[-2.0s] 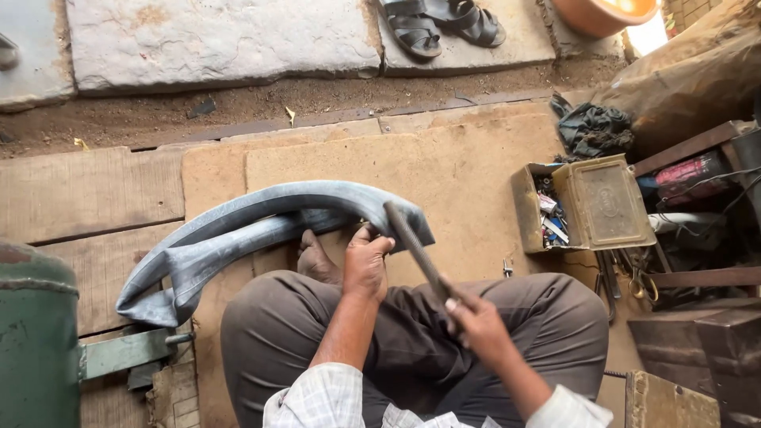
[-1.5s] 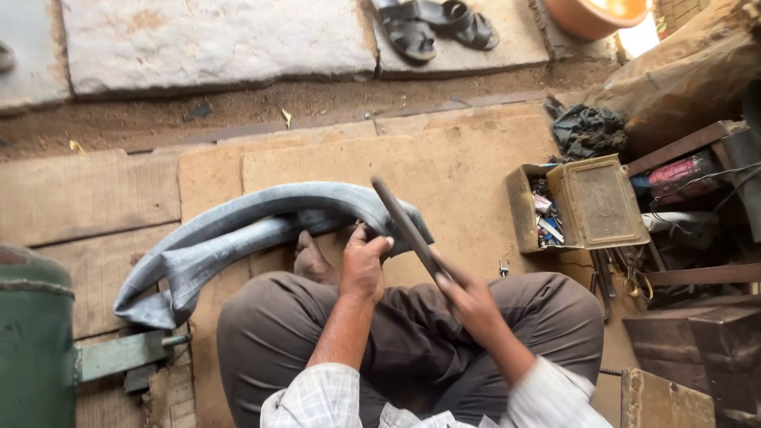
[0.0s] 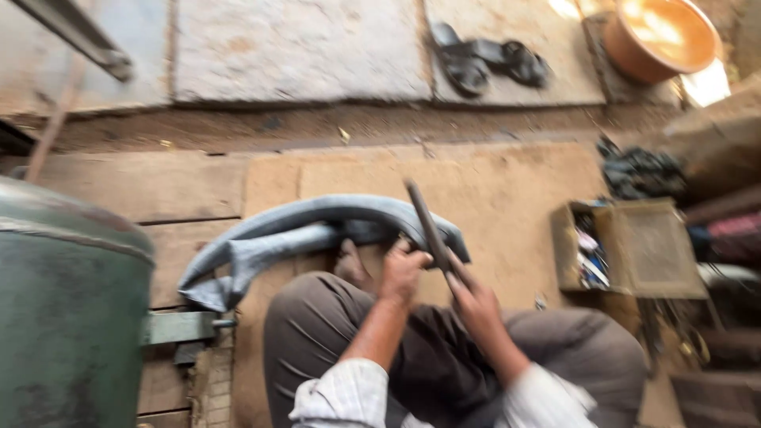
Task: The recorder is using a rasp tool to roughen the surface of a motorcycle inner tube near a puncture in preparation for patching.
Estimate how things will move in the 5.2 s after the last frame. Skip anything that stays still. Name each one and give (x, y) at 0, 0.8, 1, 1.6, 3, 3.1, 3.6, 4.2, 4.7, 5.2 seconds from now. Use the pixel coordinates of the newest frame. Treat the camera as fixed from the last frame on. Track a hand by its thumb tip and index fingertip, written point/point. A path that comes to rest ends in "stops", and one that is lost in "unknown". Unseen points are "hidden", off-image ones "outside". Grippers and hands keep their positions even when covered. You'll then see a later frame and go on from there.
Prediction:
grey rubber inner tube: (291, 216) (292, 218) (290, 212) (292, 212) (297, 214) (300, 215) (308, 205) (311, 206) (298, 213) (294, 216)
long metal rasp: (428, 229) (442, 192) (450, 254) (445, 255) (434, 219) (430, 194) (505, 193) (476, 230) (457, 224) (457, 224)
left hand: (429, 254)/(430, 240) (425, 254)/(426, 238) (426, 251)/(427, 236) (428, 254)/(430, 238) (432, 260)/(435, 244) (429, 259)/(432, 244) (427, 247)/(430, 243) (410, 239)/(422, 241) stops
right hand: (450, 279)/(447, 256) (454, 254)/(453, 230) (482, 320)/(477, 295) (474, 323)/(471, 298) (451, 282)/(451, 256) (444, 253)/(445, 229) (474, 258)/(470, 254) (469, 267)/(474, 263) (463, 246)/(464, 238) (434, 256)/(433, 250)

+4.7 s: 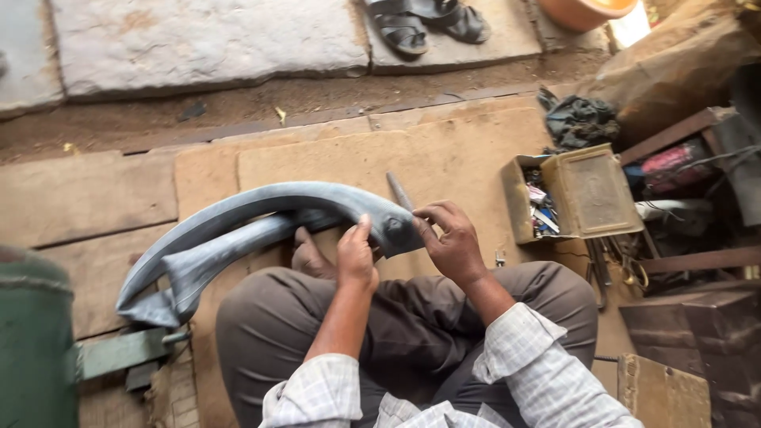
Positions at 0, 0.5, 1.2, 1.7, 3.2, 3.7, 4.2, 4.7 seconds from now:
long metal rasp: (402, 196) (402, 196) (402, 196) (440, 202) (415, 242) (365, 200) (339, 174) (390, 177)
left hand: (362, 217)/(375, 217) (362, 216)/(377, 219) (360, 220)/(374, 219) (361, 215)/(377, 216) (387, 230)/(384, 208) stops
right hand: (417, 220)/(416, 211) (389, 233)/(387, 227) (451, 199)/(447, 206) (418, 254)/(424, 247) (453, 303)/(449, 277) (439, 257)/(435, 233) (412, 225)/(409, 199) (400, 240)/(398, 213)

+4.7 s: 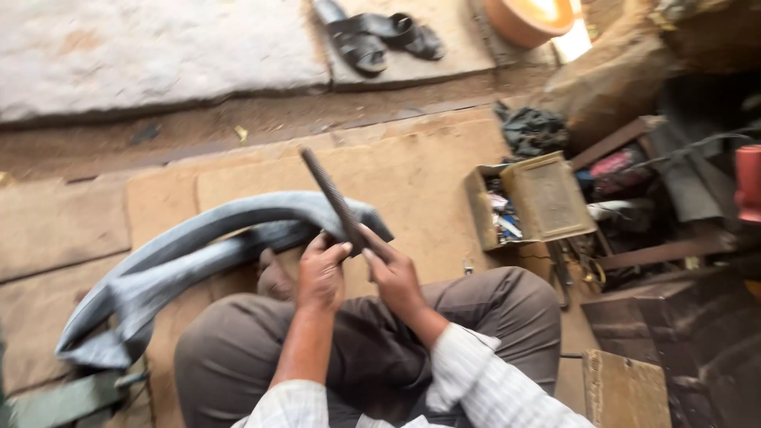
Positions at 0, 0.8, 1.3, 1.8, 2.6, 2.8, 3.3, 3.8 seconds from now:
grey rubber inner tube: (194, 227) (195, 226) (197, 224) (185, 233) (179, 237) (177, 234) (193, 226) (197, 224)
long metal rasp: (333, 199) (355, 201) (336, 187) (341, 219) (343, 165) (377, 249) (354, 207) (336, 186)
right hand: (365, 253)/(361, 226) (387, 254)/(383, 228) (364, 241)/(361, 216) (372, 269)/(366, 243) (369, 225)/(367, 201) (416, 300)/(410, 277) (390, 261)/(384, 240) (366, 243)/(362, 218)

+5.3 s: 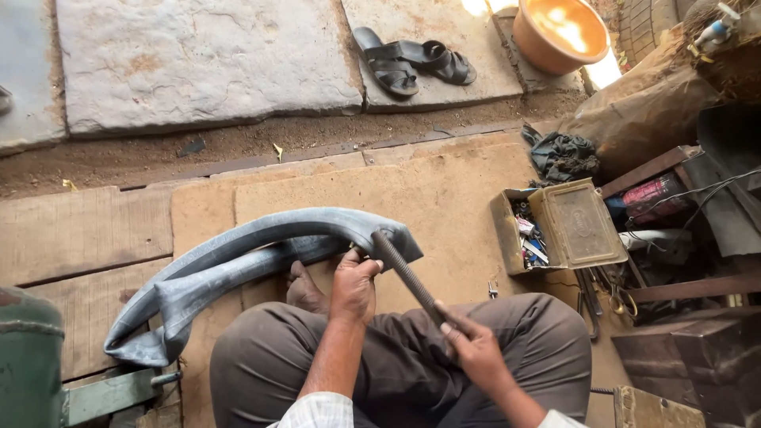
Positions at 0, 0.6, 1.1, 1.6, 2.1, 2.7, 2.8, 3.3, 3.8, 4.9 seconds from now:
long metal rasp: (408, 279) (414, 271) (395, 230) (369, 200) (363, 214) (368, 222) (368, 206) (372, 227) (394, 262) (402, 266)
right hand: (445, 330)/(439, 306) (449, 321)/(441, 297) (427, 283)/(422, 262) (397, 257)/(395, 234) (392, 263)/(388, 238) (396, 270)/(392, 245) (395, 256)/(391, 233) (401, 276)/(396, 251) (426, 315)/(422, 290) (443, 318)/(435, 295)

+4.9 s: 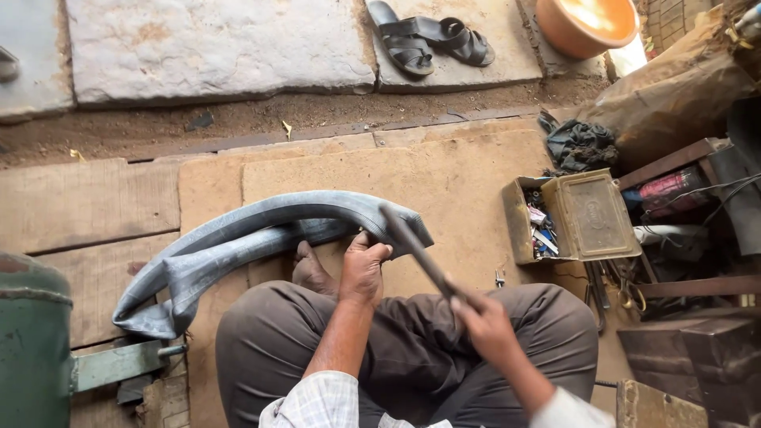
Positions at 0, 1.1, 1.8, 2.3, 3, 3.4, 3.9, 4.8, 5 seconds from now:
grey rubber inner tube: (234, 220) (248, 204) (248, 216) (246, 220) (245, 221) (243, 218) (246, 222) (249, 217) (243, 214)
long metal rasp: (415, 250) (393, 219) (431, 208) (418, 227) (403, 177) (420, 236) (427, 273) (409, 169) (431, 247)
left hand: (389, 246)/(389, 230) (342, 217)/(348, 210) (379, 232)/(389, 226) (401, 247)/(395, 222) (400, 249)/(399, 228) (407, 249)/(408, 238) stops
right hand: (454, 304)/(447, 280) (415, 257)/(414, 264) (447, 257)/(443, 266) (441, 270)/(432, 265) (423, 234)/(422, 210) (445, 287)/(442, 263) (452, 317)/(448, 297) (427, 232)/(425, 208) (459, 306)/(454, 281)

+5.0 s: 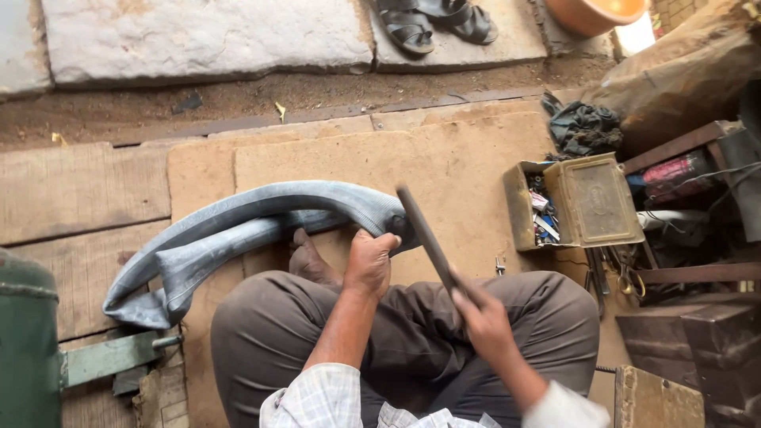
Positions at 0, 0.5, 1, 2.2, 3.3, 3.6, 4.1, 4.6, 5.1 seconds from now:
grey rubber inner tube: (227, 209) (227, 214) (232, 215) (231, 212) (245, 208) (231, 213) stops
long metal rasp: (426, 238) (407, 195) (396, 165) (396, 162) (391, 174) (418, 256) (416, 199) (393, 166) (393, 190)
right hand: (455, 297)/(450, 272) (436, 254)/(432, 228) (418, 223)/(414, 199) (415, 222)/(414, 195) (412, 234)/(410, 207) (445, 304)/(439, 277) (443, 257)/(438, 233) (416, 232)/(415, 204) (414, 247)/(411, 219)

